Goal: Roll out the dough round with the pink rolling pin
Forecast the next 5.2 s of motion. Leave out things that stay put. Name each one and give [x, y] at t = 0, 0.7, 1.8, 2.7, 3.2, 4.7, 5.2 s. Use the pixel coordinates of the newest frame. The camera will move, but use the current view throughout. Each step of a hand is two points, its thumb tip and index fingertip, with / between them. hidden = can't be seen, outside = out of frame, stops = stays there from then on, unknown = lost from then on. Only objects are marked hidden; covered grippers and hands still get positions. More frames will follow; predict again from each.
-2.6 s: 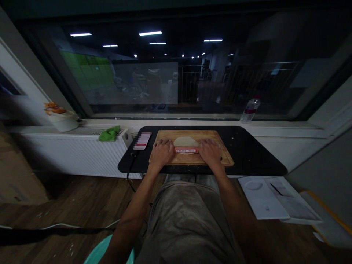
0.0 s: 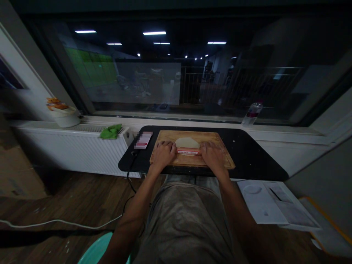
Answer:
pink rolling pin: [189, 151] [189, 150] [196, 145] [194, 151] [193, 153] [200, 132] [201, 135]
left hand: [174, 144]/[174, 148] [175, 144]/[175, 139] unknown
right hand: [204, 145]/[203, 147] [205, 145]/[204, 147] [212, 142]/[209, 144] [210, 149]/[206, 149] [208, 153]/[203, 148] [204, 139]/[206, 133] [204, 140]/[206, 135]

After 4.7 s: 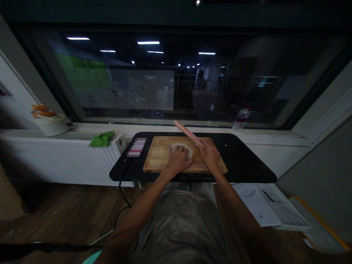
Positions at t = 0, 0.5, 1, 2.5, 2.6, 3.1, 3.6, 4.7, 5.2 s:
pink rolling pin: [194, 138] [194, 140] [191, 141] [189, 143] [189, 144] [189, 144] [188, 145] stops
left hand: [193, 158]/[188, 154] [188, 157]/[187, 158] [171, 151]/[172, 148] [162, 152]/[165, 150] [162, 152]/[165, 149] [163, 152]/[165, 150] [162, 152]/[165, 147] [162, 152]/[165, 153] [161, 152]/[165, 152]
right hand: [198, 144]/[199, 138] [197, 145]/[199, 140] [195, 146]/[194, 141] [195, 149]/[195, 142] [195, 149]/[195, 143] [195, 149]/[194, 143] [194, 150]/[193, 144] stops

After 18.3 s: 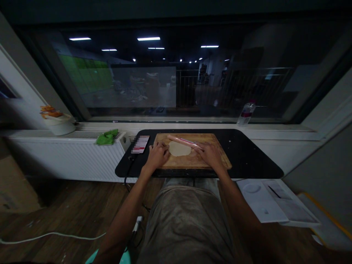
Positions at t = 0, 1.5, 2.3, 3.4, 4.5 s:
pink rolling pin: [189, 144] [189, 144] [186, 146] [186, 152] [186, 156]
left hand: [167, 150]/[169, 150] [169, 151]/[171, 150] [165, 144]/[163, 135] [167, 154]/[172, 149] [169, 149]/[169, 137]
right hand: [196, 148]/[194, 142] [195, 148]/[194, 142] [195, 146]/[193, 144] [194, 150]/[190, 150] [188, 148]/[187, 142]

